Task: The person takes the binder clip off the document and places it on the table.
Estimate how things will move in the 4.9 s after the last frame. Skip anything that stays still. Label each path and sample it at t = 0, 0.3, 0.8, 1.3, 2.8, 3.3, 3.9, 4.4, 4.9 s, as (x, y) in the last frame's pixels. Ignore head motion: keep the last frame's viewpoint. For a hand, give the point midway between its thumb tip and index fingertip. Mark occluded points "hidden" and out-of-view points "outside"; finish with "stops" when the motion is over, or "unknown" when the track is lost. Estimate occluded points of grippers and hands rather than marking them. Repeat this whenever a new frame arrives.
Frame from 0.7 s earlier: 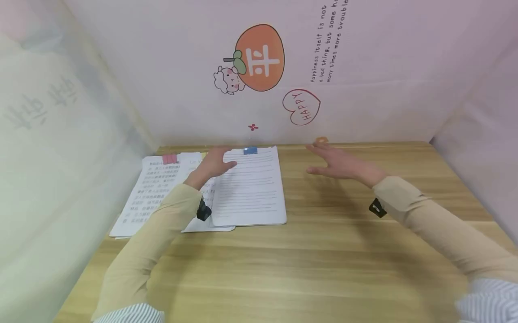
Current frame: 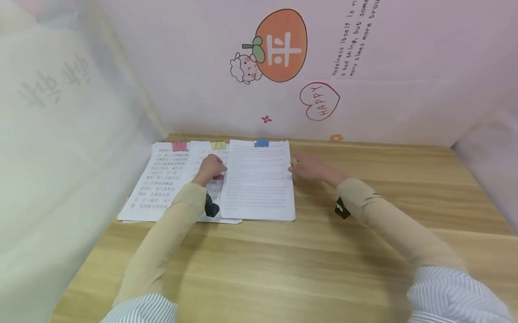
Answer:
small-print English document: (258, 179) (258, 179) (258, 178) (275, 190) (306, 229) (307, 229) stops
blue binder clip: (261, 144) (261, 143) (260, 143) (268, 148) (295, 175) (296, 174) (296, 174) (284, 162) (280, 169)
left hand: (228, 167) (228, 169) (231, 175) (240, 171) (297, 167) (302, 164) (302, 162) (292, 151) (289, 159)
right hand: (294, 160) (296, 161) (294, 164) (307, 173) (341, 208) (342, 209) (343, 209) (346, 212) (347, 212)

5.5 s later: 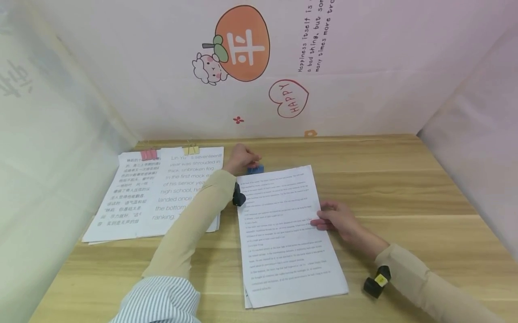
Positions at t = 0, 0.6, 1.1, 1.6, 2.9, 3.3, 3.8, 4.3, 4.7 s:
small-print English document: (286, 232) (310, 224) (363, 212) hidden (384, 210) stops
left hand: (264, 158) (264, 159) (265, 159) (264, 160) (171, 170) (165, 173) (162, 175) (161, 174) (162, 179)
right hand: (322, 210) (351, 206) (405, 199) unknown

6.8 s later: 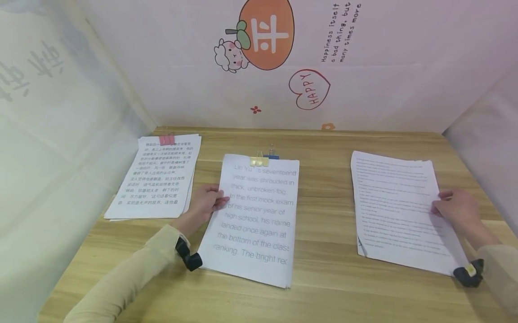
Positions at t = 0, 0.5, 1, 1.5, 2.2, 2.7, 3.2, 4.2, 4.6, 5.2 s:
large-print English document: (255, 217) (264, 220) (269, 217) (272, 218) (273, 218) (272, 218) (273, 222) stops
yellow binder clip: (259, 161) (268, 164) (272, 163) (274, 163) (275, 164) (275, 162) (272, 166) (271, 169) stops
left hand: (229, 191) (236, 194) (242, 193) (243, 193) (244, 193) (243, 189) (254, 164) (274, 158) stops
right hand: (446, 202) (422, 191) (371, 189) (326, 189) (315, 195) (315, 196) (315, 199) stops

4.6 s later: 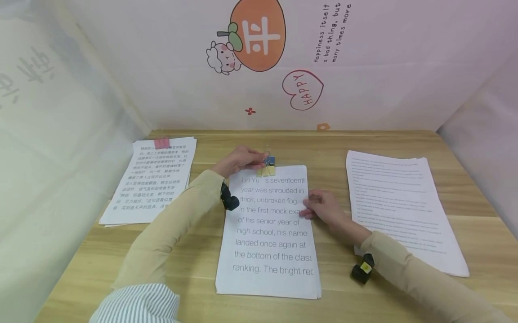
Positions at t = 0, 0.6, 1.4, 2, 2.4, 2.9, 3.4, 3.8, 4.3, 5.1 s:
large-print English document: (269, 227) (268, 227) (269, 228) (269, 228) (269, 229) (269, 228) (269, 229) (269, 229) (269, 231) (289, 226)
yellow binder clip: (266, 170) (266, 171) (266, 164) (265, 161) (265, 159) (254, 156) (244, 156) (242, 159) stops
left hand: (271, 157) (271, 156) (271, 149) (269, 147) (268, 144) (258, 142) (249, 143) (247, 147) stops
right hand: (309, 201) (308, 201) (308, 202) (308, 201) (308, 201) (308, 200) (308, 200) (308, 200) (309, 201) (330, 196)

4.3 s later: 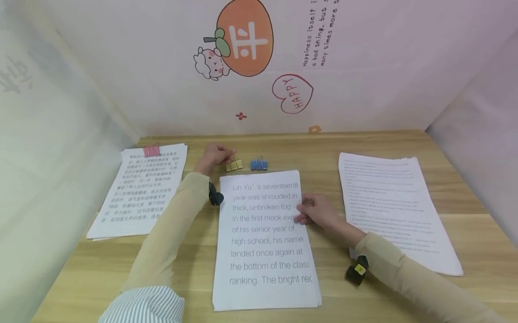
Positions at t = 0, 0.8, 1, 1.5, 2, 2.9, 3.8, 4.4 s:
large-print English document: (263, 237) (283, 231) (292, 228) (300, 225) stops
right hand: (302, 205) (323, 200) (332, 197) (338, 197) (342, 192) (341, 195) (336, 189) (330, 188)

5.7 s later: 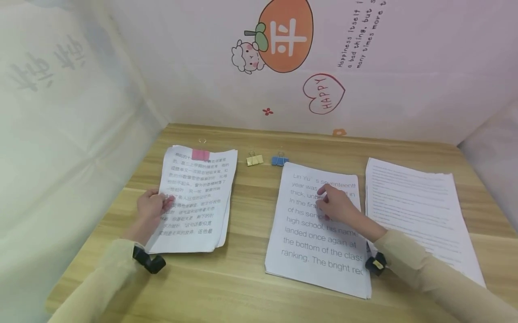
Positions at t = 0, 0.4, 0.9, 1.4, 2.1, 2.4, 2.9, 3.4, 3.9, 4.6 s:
Chinese-text document: (192, 198) (206, 208) (214, 213) (217, 213) (222, 219) (222, 218) (223, 219) (221, 223) stops
pink binder clip: (201, 155) (213, 161) (222, 166) (225, 169) (226, 166) (228, 164) (228, 163) (225, 168) stops
left hand: (169, 194) (180, 199) (188, 204) (193, 205) (193, 206) (191, 202) (199, 171) (221, 152) (231, 154) (231, 155)
right hand: (322, 198) (304, 200) (276, 200) (261, 194) (262, 190) (262, 189) (263, 189) (262, 192) stops

